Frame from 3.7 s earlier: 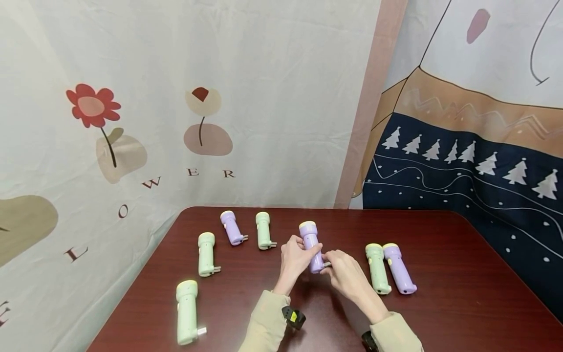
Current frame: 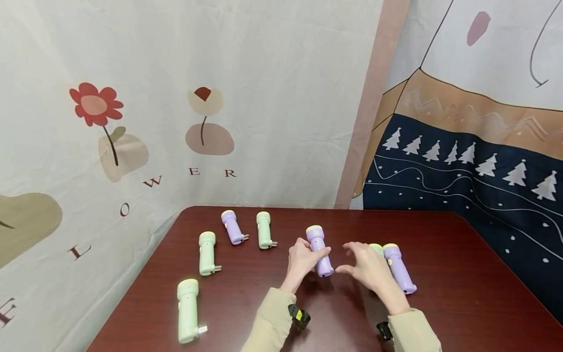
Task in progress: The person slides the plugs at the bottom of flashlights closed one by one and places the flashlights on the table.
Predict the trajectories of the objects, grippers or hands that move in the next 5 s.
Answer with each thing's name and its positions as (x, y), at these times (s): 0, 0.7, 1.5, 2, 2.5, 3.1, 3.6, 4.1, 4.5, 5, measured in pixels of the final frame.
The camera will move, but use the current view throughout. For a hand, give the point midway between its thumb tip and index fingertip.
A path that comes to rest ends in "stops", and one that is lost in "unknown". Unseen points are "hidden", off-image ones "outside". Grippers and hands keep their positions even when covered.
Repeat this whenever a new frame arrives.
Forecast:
purple flashlight: (319, 250) (338, 260) (357, 266) stops
left hand: (313, 250) (331, 258) (350, 262) (352, 263) (347, 261) (299, 231) (261, 223) (254, 225) (257, 230) (257, 231)
right hand: (333, 260) (369, 271) stops

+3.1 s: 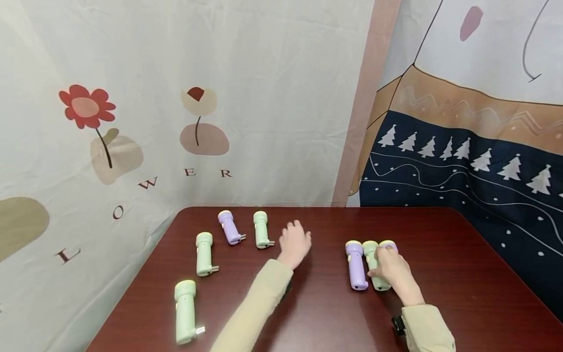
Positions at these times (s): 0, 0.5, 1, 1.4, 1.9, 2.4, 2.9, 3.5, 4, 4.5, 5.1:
light green flashlight: (261, 230) (261, 230) (261, 230) (260, 230) (259, 231) (261, 230) (265, 230) (275, 232) (283, 234) (293, 235) (305, 236)
left hand: (296, 230) (258, 223) (251, 225) (254, 230) (254, 231) (256, 231) (259, 231) (269, 230) (278, 232) (287, 234) (297, 234)
right hand: (366, 268) (366, 268) (366, 268) (367, 268) (367, 268) (367, 268) (369, 265) (361, 256) (349, 251) (340, 251) (329, 253)

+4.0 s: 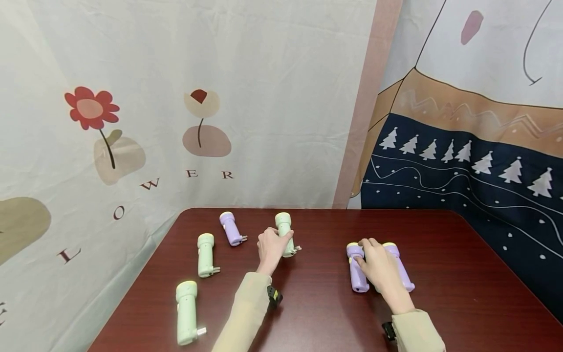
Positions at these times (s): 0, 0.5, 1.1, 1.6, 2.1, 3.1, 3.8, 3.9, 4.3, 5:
light green flashlight: (285, 235) (294, 236) (306, 237) (312, 238) stops
left hand: (280, 233) (288, 235) (299, 236) (305, 237) (309, 238) stops
right hand: (351, 252) (341, 252) (330, 254) (321, 257) (317, 259) stops

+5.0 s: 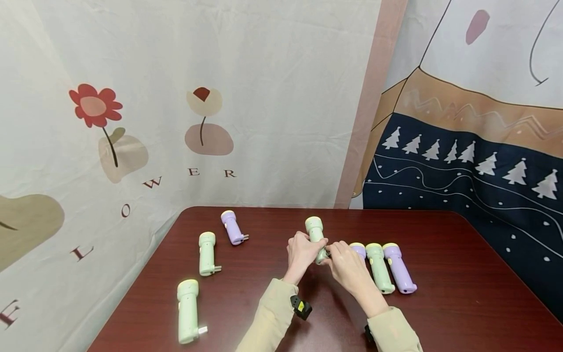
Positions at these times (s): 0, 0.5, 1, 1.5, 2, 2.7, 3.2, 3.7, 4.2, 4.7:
light green flashlight: (317, 240) (316, 241) (318, 241) (317, 241) (318, 241) (319, 243) (320, 248) (333, 261) (339, 267) (340, 266)
left hand: (312, 242) (311, 242) (311, 242) (311, 243) (312, 244) (313, 245) (315, 250) (325, 257) (333, 262) (331, 263)
right hand: (317, 257) (317, 259) (317, 261) (316, 262) (316, 263) (315, 264) (321, 267) (346, 269) (349, 273) (349, 273)

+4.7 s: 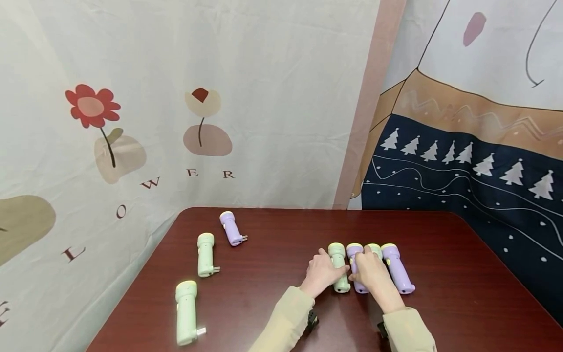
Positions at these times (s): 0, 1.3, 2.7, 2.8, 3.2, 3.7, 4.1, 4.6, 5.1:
light green flashlight: (186, 313) (186, 313) (203, 303) (210, 299) (239, 286) (266, 270) (285, 260) (298, 254) (307, 252)
left hand: (329, 264) (178, 293) (199, 306) (204, 302) (231, 287) (259, 271) (279, 261) (292, 257) (302, 252)
right hand: (348, 274) (347, 273) (347, 273) (347, 273) (347, 273) (348, 274) (348, 274) (347, 271) (331, 265)

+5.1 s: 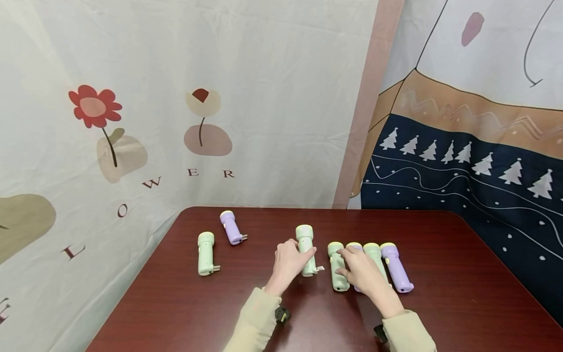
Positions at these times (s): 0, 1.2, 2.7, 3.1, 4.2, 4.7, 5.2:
right hand: (330, 264) (315, 268) (315, 271) stops

